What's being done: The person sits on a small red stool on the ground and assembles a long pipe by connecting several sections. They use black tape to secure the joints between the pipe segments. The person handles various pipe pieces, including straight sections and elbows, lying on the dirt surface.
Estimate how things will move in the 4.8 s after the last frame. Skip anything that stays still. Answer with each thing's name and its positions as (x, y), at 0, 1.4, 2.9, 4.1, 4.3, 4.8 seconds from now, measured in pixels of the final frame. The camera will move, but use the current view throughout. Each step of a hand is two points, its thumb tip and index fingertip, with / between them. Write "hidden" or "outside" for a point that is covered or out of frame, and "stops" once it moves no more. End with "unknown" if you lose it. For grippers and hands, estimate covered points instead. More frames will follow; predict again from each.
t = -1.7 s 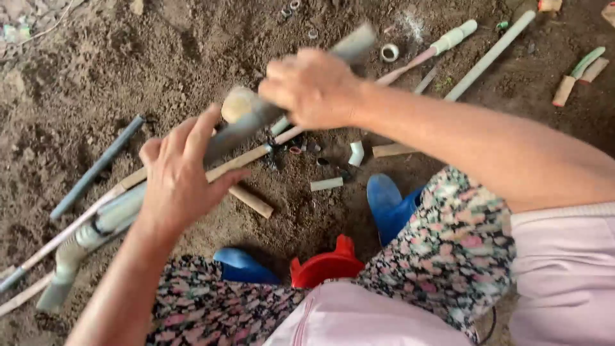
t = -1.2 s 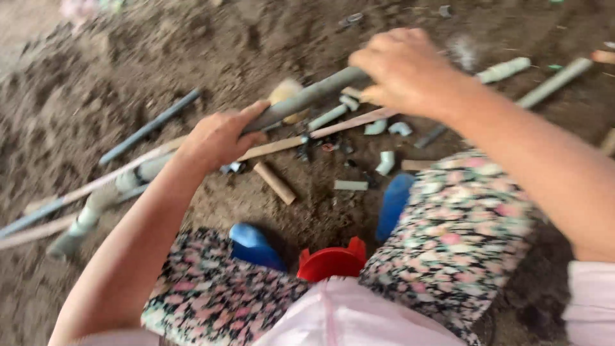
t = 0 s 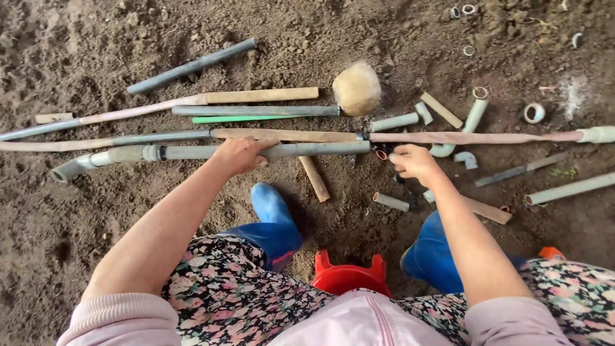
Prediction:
grey pipe with ribbed section and elbow: (213, 152) (214, 159) (241, 162) (224, 155) (218, 155) (236, 183)
long pink, tan and grey hose assembly: (298, 136) (298, 136) (308, 135) (298, 132) (298, 132) (285, 136)
flat metal blade: (521, 170) (521, 170) (521, 170) (536, 232) (525, 231) (525, 231)
left hand: (265, 159)/(276, 142) (255, 171)/(262, 153) (250, 176)/(253, 159) (237, 164)/(240, 149) (233, 165)/(236, 153) (245, 188)/(245, 174)
right hand: (389, 155)/(397, 151) (404, 147)/(409, 146) (418, 127)/(420, 130) (503, 192)/(491, 199) (445, 164)/(442, 170) (359, 148)/(361, 134)

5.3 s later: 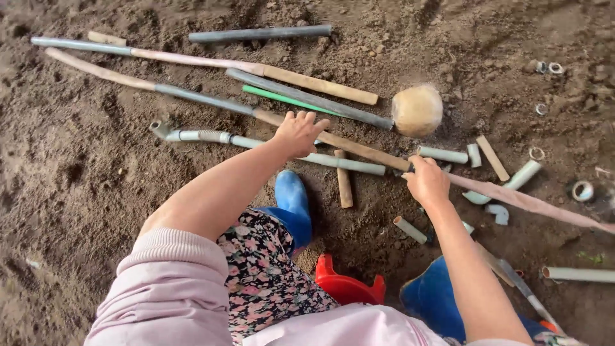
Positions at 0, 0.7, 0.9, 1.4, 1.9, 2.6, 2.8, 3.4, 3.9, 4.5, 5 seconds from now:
long pink, tan and grey hose assembly: (341, 143) (342, 143) (343, 142) (345, 140) (340, 146) (337, 155) (336, 154) (339, 133) (336, 138) (331, 147) (338, 142)
black rubber strip: (411, 167) (403, 166) (405, 165) (407, 166) (406, 172) (400, 184) (401, 182) (402, 163) (401, 164) (398, 173) (391, 168)
left hand: (316, 151)/(325, 124) (318, 145)/(324, 131) (320, 144)/(324, 130) (325, 140)/(323, 131) (321, 146)/(326, 134) (317, 163)/(328, 144) (318, 163)/(328, 145) (320, 136)/(321, 124) (318, 147)/(321, 129) (319, 144)/(324, 136) (322, 139)/(326, 132)
right hand: (409, 174)/(413, 161) (404, 171)/(408, 174) (409, 172)/(416, 172) (403, 180)/(404, 178) (413, 188)/(424, 160) (397, 158)/(399, 175) (391, 163)/(392, 169) (407, 179)/(404, 171) (433, 183)/(430, 180) (408, 156)/(414, 163) (395, 169)/(398, 159)

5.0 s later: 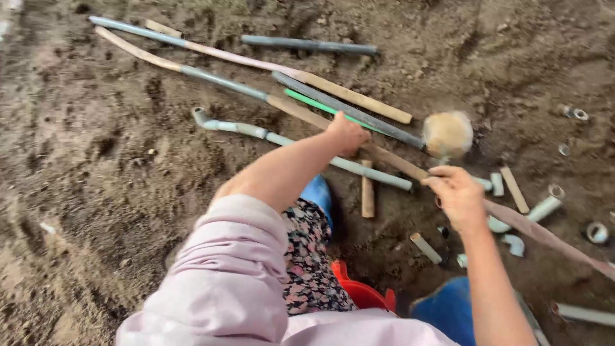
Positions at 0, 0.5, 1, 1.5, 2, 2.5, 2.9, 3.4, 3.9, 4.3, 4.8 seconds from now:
long pink, tan and grey hose assembly: (370, 149) (365, 148) (369, 147) (370, 152) (371, 148) (374, 157) (379, 151) (369, 144) (367, 146) (351, 143) (345, 144)
black rubber strip: (417, 179) (409, 176) (413, 189) (431, 172) (402, 219) (381, 252) stops
left hand: (355, 145)/(359, 139) (350, 149)/(352, 137) (351, 151)/(353, 136) (350, 153)/(354, 140) (349, 149)/(350, 135) (368, 167)/(362, 148) (381, 167)/(384, 150) (395, 173)/(396, 156) (400, 175)/(402, 161) (422, 184)/(423, 163) (406, 183)/(406, 170)
right hand: (432, 178)/(434, 168) (396, 204)/(391, 200) (437, 159)/(438, 169) (445, 154)/(445, 147) (393, 249)/(398, 244) (472, 186)/(474, 191) (469, 181)/(476, 186) (472, 171)/(476, 174) (467, 174)/(469, 174) (430, 175)/(433, 173) (548, 218)/(536, 218)

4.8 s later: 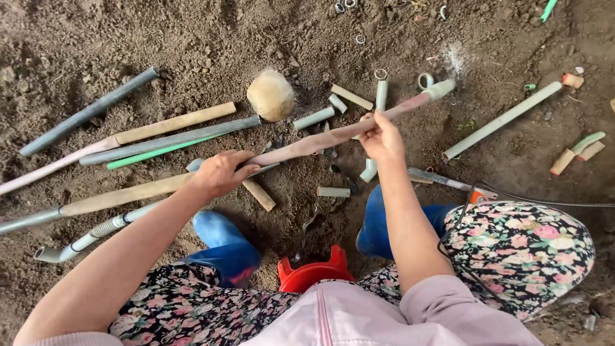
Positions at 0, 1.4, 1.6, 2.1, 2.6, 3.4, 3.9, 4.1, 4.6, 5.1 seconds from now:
long pink, tan and grey hose assembly: (183, 182) (212, 171) (212, 170) (213, 170) (214, 167) (213, 163) (212, 157) stops
black rubber strip: hidden hidden hidden hidden hidden (286, 176) (292, 187) (310, 158) (303, 144) (311, 132)
left hand: (259, 171)/(254, 158) (225, 169)/(239, 176) (236, 155)/(241, 167) (239, 158)/(245, 166) (252, 149)/(255, 151) (245, 144)/(250, 151) (248, 143)/(251, 154) (261, 144)/(266, 148) (302, 152)/(302, 149) (297, 152)/(296, 152)
right hand: (378, 108)/(374, 113) (311, 124)/(314, 132) (312, 123)/(315, 131) (312, 129)/(310, 134) (295, 162)/(299, 157) (287, 181)/(285, 170) (293, 182)/(303, 187) (298, 145)/(310, 155) (305, 120)/(316, 125) (341, 96)/(348, 103)

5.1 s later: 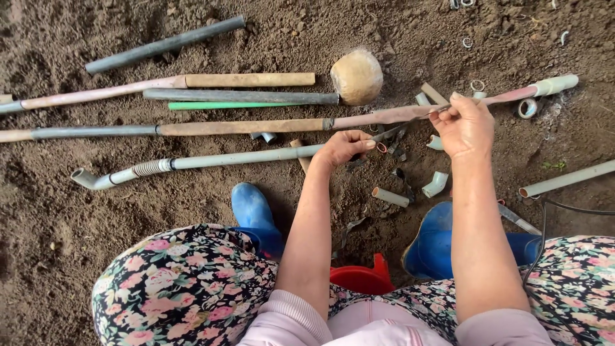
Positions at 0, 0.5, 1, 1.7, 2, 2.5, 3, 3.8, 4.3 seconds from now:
black rubber strip: (399, 128) (374, 123) (365, 122) (361, 111) (356, 110) (347, 105) (342, 103) (348, 104) (368, 103)
left hand: (374, 146)/(371, 145) (358, 129)/(354, 126) (369, 129)/(365, 114) (344, 106)/(341, 106) (329, 96)/(326, 94) (325, 96)/(341, 105) (337, 96)/(335, 99) (343, 88)/(348, 86) (366, 95)/(364, 92)
right hand: (451, 95)/(457, 106) (439, 119)/(447, 122) (372, 128)/(373, 119) (385, 120)/(390, 127) (383, 121)/(388, 129) (370, 124)/(373, 130) (365, 127)/(368, 133) (355, 123)/(357, 117) (366, 116)/(370, 117)

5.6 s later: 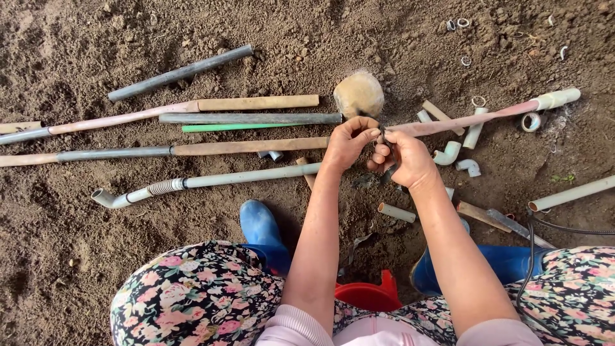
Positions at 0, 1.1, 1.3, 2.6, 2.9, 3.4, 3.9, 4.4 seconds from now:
black rubber strip: (381, 136) (366, 134) (365, 120) (381, 132) (378, 130) (377, 136) (387, 131) (399, 126)
left hand: (378, 129)/(376, 123) (365, 137)/(364, 138) (362, 134)/(361, 134) (385, 143)/(373, 123) (378, 136)/(373, 124) (369, 128)/(368, 125) (375, 138)/(374, 135) (367, 136)/(366, 132)
right hand: (385, 131)/(378, 139) (430, 113)/(430, 114) (395, 131)/(396, 139) (384, 131)/(383, 128) (381, 133)/(383, 128) (385, 129)/(389, 126) (400, 122)/(404, 123) (442, 113)/(442, 118)

